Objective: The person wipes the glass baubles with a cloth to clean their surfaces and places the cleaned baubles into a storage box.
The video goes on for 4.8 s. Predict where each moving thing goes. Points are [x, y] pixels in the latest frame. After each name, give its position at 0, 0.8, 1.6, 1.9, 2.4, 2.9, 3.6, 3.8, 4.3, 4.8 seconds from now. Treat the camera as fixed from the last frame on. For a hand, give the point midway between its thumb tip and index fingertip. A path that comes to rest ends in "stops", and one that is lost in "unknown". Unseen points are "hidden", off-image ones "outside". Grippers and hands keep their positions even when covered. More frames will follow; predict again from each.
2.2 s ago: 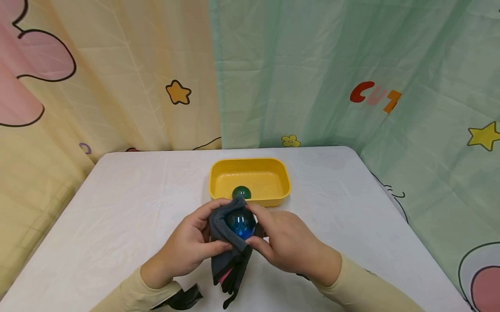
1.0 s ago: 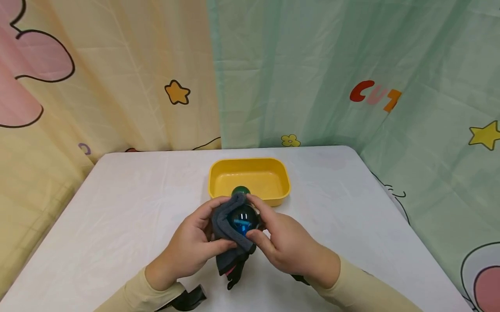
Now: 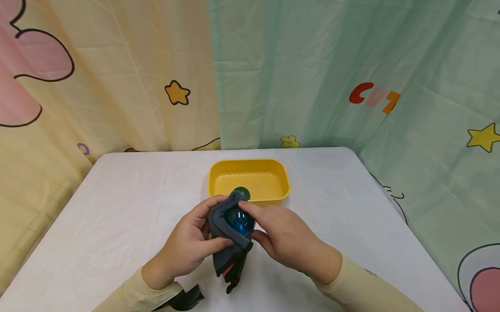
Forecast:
dark gray cleaning cloth: [226, 234] [224, 233] [224, 232] [223, 229] [215, 223] [199, 221] stops
teal glass bauble: [241, 221] [239, 220] [240, 219] [240, 215] [250, 195] [259, 172] [247, 169] [245, 172] [246, 179] [247, 178]
left hand: [230, 219] [230, 219] [230, 218] [228, 215] [211, 210] [193, 209] [193, 209] [195, 210] [198, 211] [198, 213]
right hand: [242, 222] [242, 221] [242, 219] [241, 216] [249, 197] [256, 176] [246, 174] [243, 176] [245, 180] [245, 179]

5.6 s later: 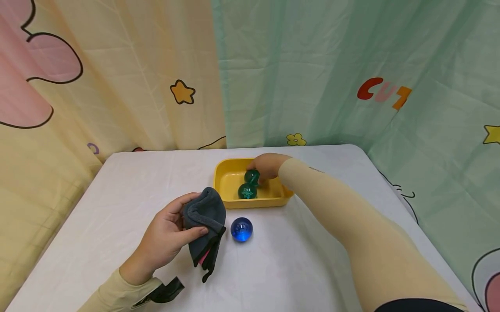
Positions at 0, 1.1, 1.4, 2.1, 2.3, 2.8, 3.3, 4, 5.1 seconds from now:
dark gray cleaning cloth: [206, 223] [206, 221] [205, 221] [207, 222] [207, 222] [214, 223] [221, 229] stops
dark blue glass bauble: [241, 230] [241, 230] [241, 230] [242, 229] [244, 232] [238, 217] [233, 217] stops
left hand: [203, 213] [204, 212] [204, 211] [205, 212] [206, 212] [214, 212] [224, 218] stops
right hand: [251, 179] [240, 207] [238, 234] [239, 232] [241, 234] [235, 222] stops

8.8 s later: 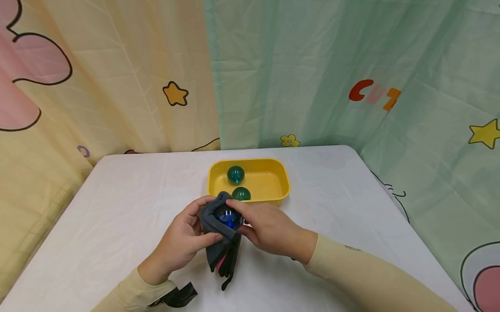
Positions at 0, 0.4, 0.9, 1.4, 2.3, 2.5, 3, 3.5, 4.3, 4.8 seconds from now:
dark gray cleaning cloth: [218, 231] [218, 230] [219, 230] [218, 227] [220, 230] [221, 233] [222, 232] [224, 231] [232, 226] [236, 224]
dark blue glass bauble: [229, 218] [229, 215] [230, 215] [228, 214] [230, 217] [232, 218] [231, 218] [236, 216] [244, 210] [248, 209]
left hand: [218, 218] [219, 217] [221, 218] [218, 216] [220, 219] [223, 221] [224, 219] [229, 218] [237, 213] [242, 211]
right hand: [230, 218] [229, 214] [231, 217] [231, 215] [231, 219] [233, 220] [234, 219] [235, 219] [244, 213] [249, 213]

